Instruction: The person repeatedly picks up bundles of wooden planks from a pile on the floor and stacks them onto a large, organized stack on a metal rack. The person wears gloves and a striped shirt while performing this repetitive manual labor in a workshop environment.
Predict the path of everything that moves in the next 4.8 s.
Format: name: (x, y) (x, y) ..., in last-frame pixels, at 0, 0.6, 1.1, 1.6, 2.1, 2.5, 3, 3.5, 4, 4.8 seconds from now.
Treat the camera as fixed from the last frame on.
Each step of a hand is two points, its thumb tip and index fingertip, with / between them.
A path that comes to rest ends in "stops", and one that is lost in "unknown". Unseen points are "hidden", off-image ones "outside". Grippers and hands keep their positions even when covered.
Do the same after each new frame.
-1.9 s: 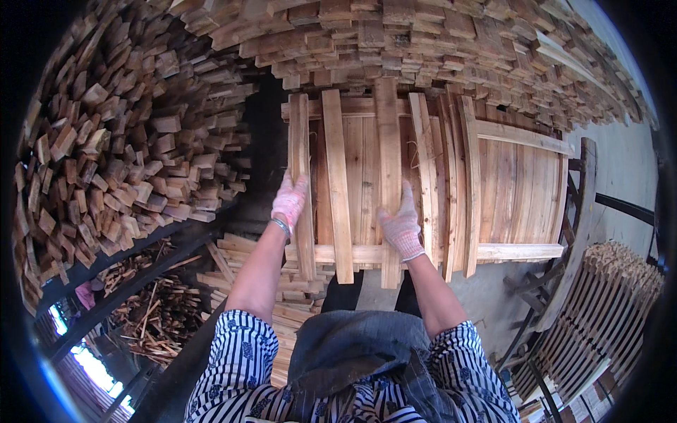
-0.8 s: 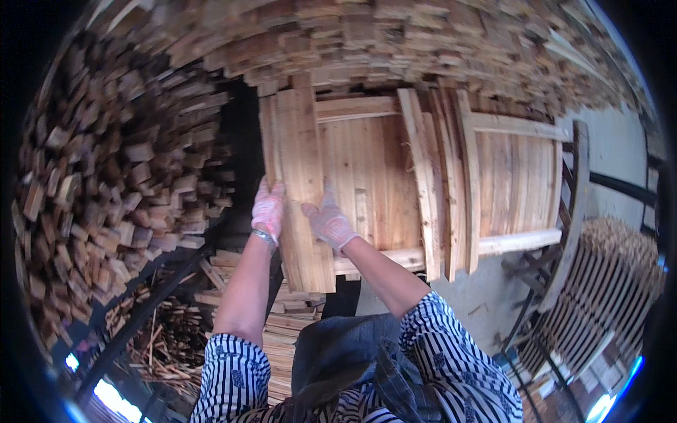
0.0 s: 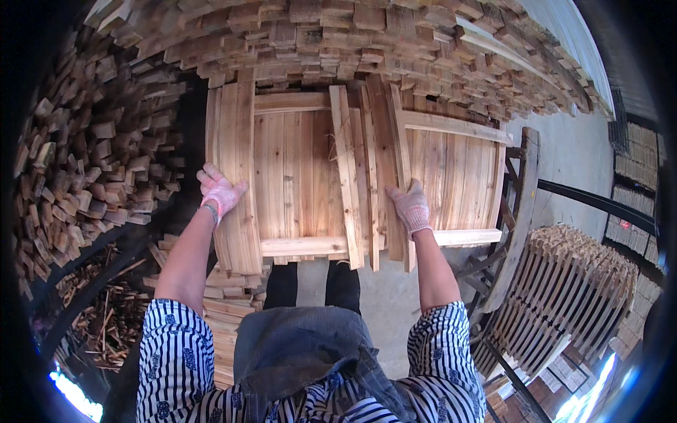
brown wooden plank: (389, 169) (370, 177) (382, 178) (312, 184) (268, 176) (268, 176) (268, 176) hidden hidden hidden
pair of pale wooden planks: (348, 176) (348, 176) (348, 176) (348, 176) (357, 174) (351, 169) (286, 176) (281, 180) (277, 187) hidden
bundle of pale wooden planks: hidden hidden hidden hidden hidden hidden hidden (210, 272) (210, 272) (207, 259)
left hand: (244, 183)/(204, 164) (246, 180)/(206, 161) (254, 177)/(213, 160) (250, 183)/(209, 165) (250, 184)/(210, 164) (249, 182)/(209, 163) (253, 184)/(213, 167) (286, 249)/(266, 233) (249, 329)/(240, 329) (211, 285)/(192, 285)
right hand: (386, 190)/(407, 182) (359, 184)/(387, 166) (366, 181)/(397, 168) (293, 200)/(328, 179) (351, 182)/(388, 169) (340, 182)/(371, 173) (278, 180)/(298, 168) (279, 172)/(303, 155) (313, 303)/(312, 288) (210, 228)/(219, 212)

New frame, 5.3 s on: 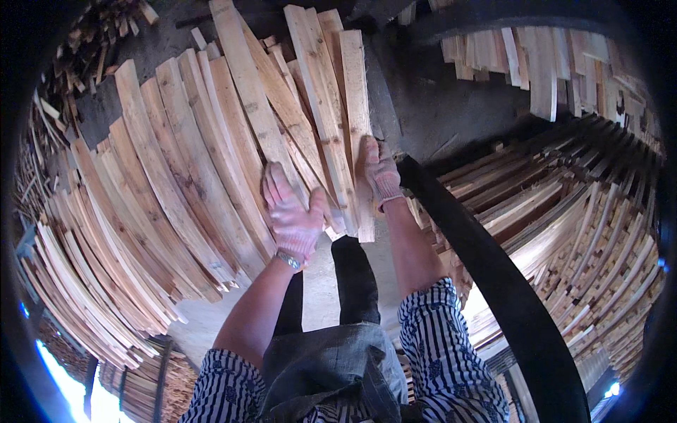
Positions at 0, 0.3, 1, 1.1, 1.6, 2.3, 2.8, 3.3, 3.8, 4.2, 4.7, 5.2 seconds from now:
bundle of pale wooden planks: (312, 132) (308, 124) (318, 140) (312, 143) (312, 141) (286, 148) (288, 163) (294, 199) (282, 241) (217, 281) outside (502, 418)
left hand: (329, 192)/(278, 165) (335, 167)/(282, 149) (347, 241)/(326, 229) (337, 243)/(326, 234) (322, 228)/(332, 227) (291, 197)/(235, 164) (301, 202)/(250, 164) (299, 256)/(249, 218) (253, 275)/(266, 258) (195, 339)/(203, 301) outside outside/(489, 418)
right hand: (362, 143)/(372, 146) (328, 171)/(354, 160) (360, 151)/(364, 151) (363, 148)/(369, 150) (345, 167)/(361, 158) (323, 190)/(325, 166) (323, 202)/(317, 183) (314, 230)/(304, 217) (278, 302)/(282, 261) outside/(290, 345) outside outside/(515, 403)

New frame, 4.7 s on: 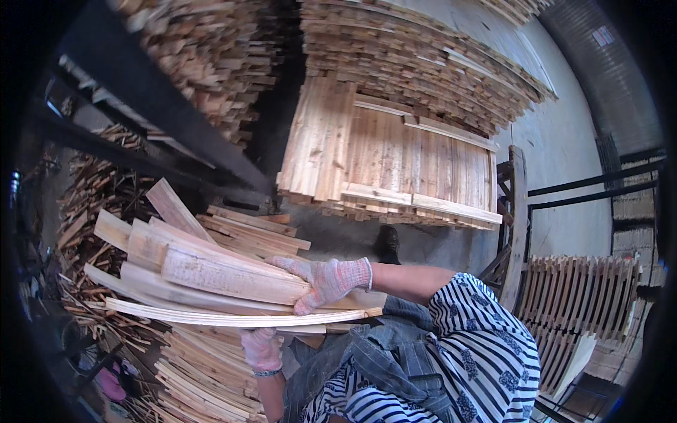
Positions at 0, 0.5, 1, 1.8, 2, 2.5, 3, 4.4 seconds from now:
bundle of pale wooden planks: (238, 283) (425, 178) (437, 81) (421, 98) (438, 126) (436, 168) (434, 164) (427, 147)
light wooden plank: hidden hidden hidden hidden hidden (422, 167) (355, 153) (329, 144)
flat pale wooden plank: hidden hidden hidden hidden hidden hidden (413, 162) (352, 150)
left hand: (266, 324)/(249, 304) (433, 236)/(391, 202) (440, 130)/(429, 104) (419, 128)/(407, 117) (430, 137)/(422, 139) (430, 154)/(418, 161) (369, 145)/(343, 141) (325, 152)/(305, 132)
right hand: (297, 318)/(275, 258) (472, 230)/(436, 161) (462, 136)/(453, 100) (431, 124)/(432, 108) (446, 133)/(446, 133) (443, 159)/(451, 163) (435, 170)/(456, 159) (346, 153)/(366, 149)

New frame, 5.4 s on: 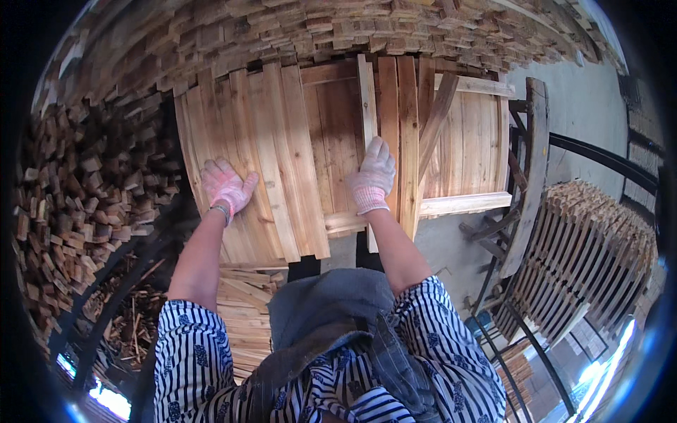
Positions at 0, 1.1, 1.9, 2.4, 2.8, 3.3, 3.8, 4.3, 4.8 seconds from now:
slim knotted wooden plank: (370, 151) (314, 156) stops
wide yellowish wooden plank: (398, 148) (399, 150) (340, 148) stops
reddish-brown wooden plank: (427, 148) (427, 148) (427, 148) (431, 159) (355, 153) (352, 153) (349, 151) (359, 154) (361, 152)
left hand: (254, 175)/(219, 158) (247, 177)/(214, 159) (248, 178)/(216, 160) (244, 174)/(212, 157) (246, 178)/(212, 160) (243, 176)/(208, 158) (230, 178)/(200, 162) (201, 205)/(213, 204) (209, 207)/(220, 206)
right hand: (355, 166)/(374, 140) (386, 164)/(409, 135) (333, 154)/(354, 132) (405, 160)/(438, 150) (351, 166)/(373, 142) (346, 157)/(363, 140) (393, 138)/(391, 133) (347, 164)/(370, 159) (349, 165)/(376, 158)

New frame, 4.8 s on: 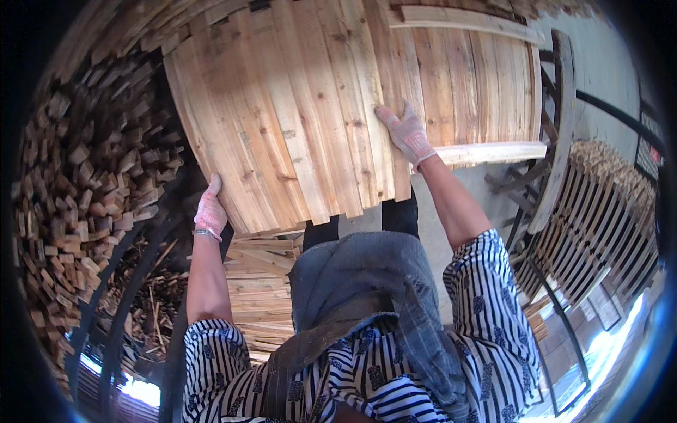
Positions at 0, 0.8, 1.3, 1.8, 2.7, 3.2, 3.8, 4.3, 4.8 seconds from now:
bundle of pale and reddish planks: hidden (244, 272) (245, 267) (245, 237) (250, 238) (243, 241) (258, 255) (291, 263) (295, 331)
left hand: (217, 175)/(230, 173) (322, 259)/(310, 251) (276, 264)/(272, 267) (292, 237)/(272, 246) (281, 250)/(284, 246) (264, 247)/(278, 235) (292, 265)/(301, 259) (315, 263)/(318, 253) (315, 329)/(315, 310)
right hand: (377, 112)/(404, 105) (354, 128)/(364, 97) (297, 225)/(303, 212) (279, 197)/(287, 181) (265, 212)/(275, 199) (260, 242)/(254, 212) (283, 254)/(295, 234) (305, 269)/(307, 250) (330, 344)/(305, 314)

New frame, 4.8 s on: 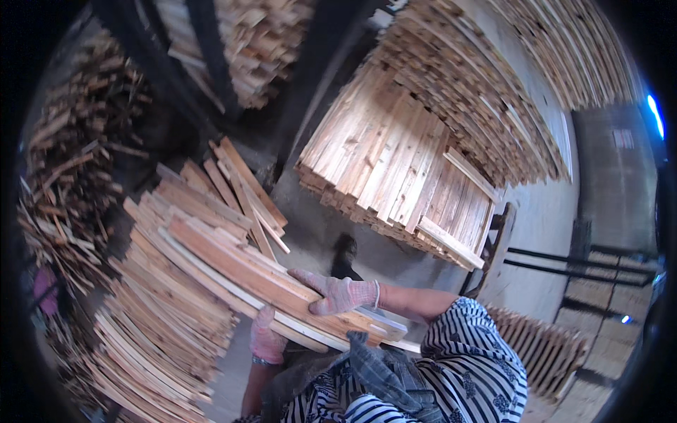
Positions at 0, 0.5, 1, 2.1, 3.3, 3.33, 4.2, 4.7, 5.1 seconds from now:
bundle of pale and reddish planks: (270, 283) (356, 296) (441, 145) (461, 213) (453, 217) stops
orange-toned wooden plank: hidden hidden hidden hidden (424, 189) (424, 187) (415, 184) (407, 183) (410, 180)
left hand: (271, 311)/(272, 297) (341, 312)/(317, 291) (433, 187)/(430, 150) (461, 203)/(456, 204) (424, 196)/(425, 165) (424, 195)/(422, 163) (419, 217)/(411, 207) (413, 214)/(403, 206) (413, 209)/(408, 203)
right hand: (312, 312)/(294, 271) (427, 322)/(423, 238) (454, 205)/(484, 135) (472, 208)/(467, 207) (442, 211)/(456, 207) (443, 211)/(456, 207) (446, 208)/(453, 213) stops

